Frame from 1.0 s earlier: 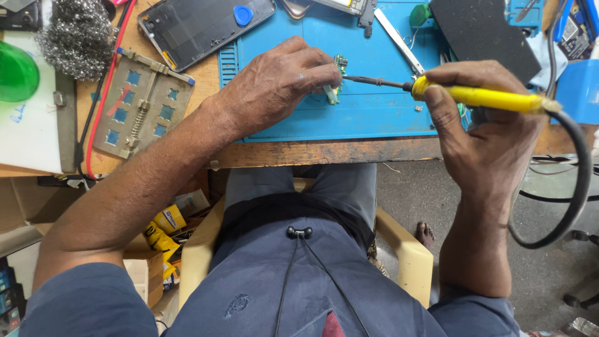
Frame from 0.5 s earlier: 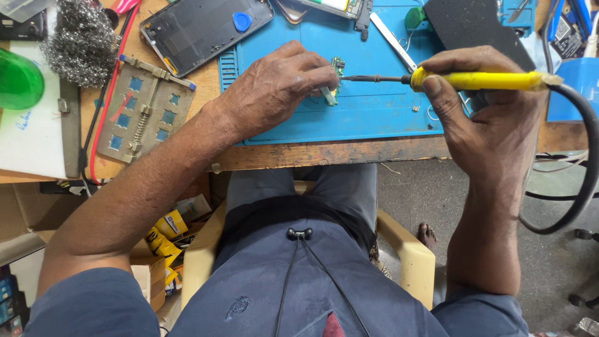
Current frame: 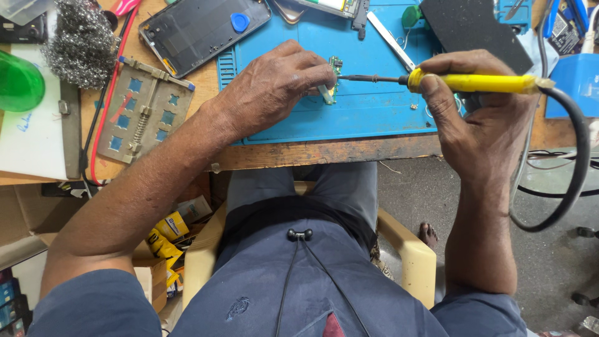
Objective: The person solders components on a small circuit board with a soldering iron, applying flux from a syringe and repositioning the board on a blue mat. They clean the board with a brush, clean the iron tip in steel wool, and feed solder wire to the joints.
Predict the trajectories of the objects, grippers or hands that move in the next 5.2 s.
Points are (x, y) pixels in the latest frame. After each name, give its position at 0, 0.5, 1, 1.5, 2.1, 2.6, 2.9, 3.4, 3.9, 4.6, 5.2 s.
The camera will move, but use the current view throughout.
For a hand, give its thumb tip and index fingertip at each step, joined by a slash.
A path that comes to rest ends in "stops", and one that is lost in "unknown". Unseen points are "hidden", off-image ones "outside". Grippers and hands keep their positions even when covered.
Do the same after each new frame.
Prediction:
yellow-handled soldering iron: (444, 82) (473, 87) (447, 99) (437, 98) (436, 98) (436, 101) (437, 103) (450, 109) (436, 111) (438, 93) (441, 92)
right hand: (425, 79)/(430, 67) (453, 79)/(457, 68) (429, 92)/(437, 80) (419, 91)/(428, 81) (418, 92)/(425, 79) (421, 94)/(426, 84) (420, 96)/(428, 84) (433, 101)/(443, 89) (419, 106)/(428, 94) (414, 90)/(422, 76) (419, 90)/(426, 74)

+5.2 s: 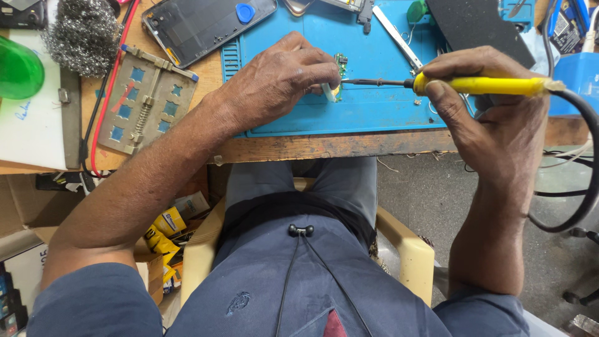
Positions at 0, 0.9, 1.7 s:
yellow-handled soldering iron: (449, 85) (495, 94) (528, 133)
small white solder wire spool: (327, 91) (310, 57) hidden
left hand: (315, 83)/(329, 85) (307, 63)/(313, 58) (336, 100)/(347, 50)
right hand: (427, 83)/(435, 67) (472, 77)/(482, 76) (517, 124)/(523, 119)

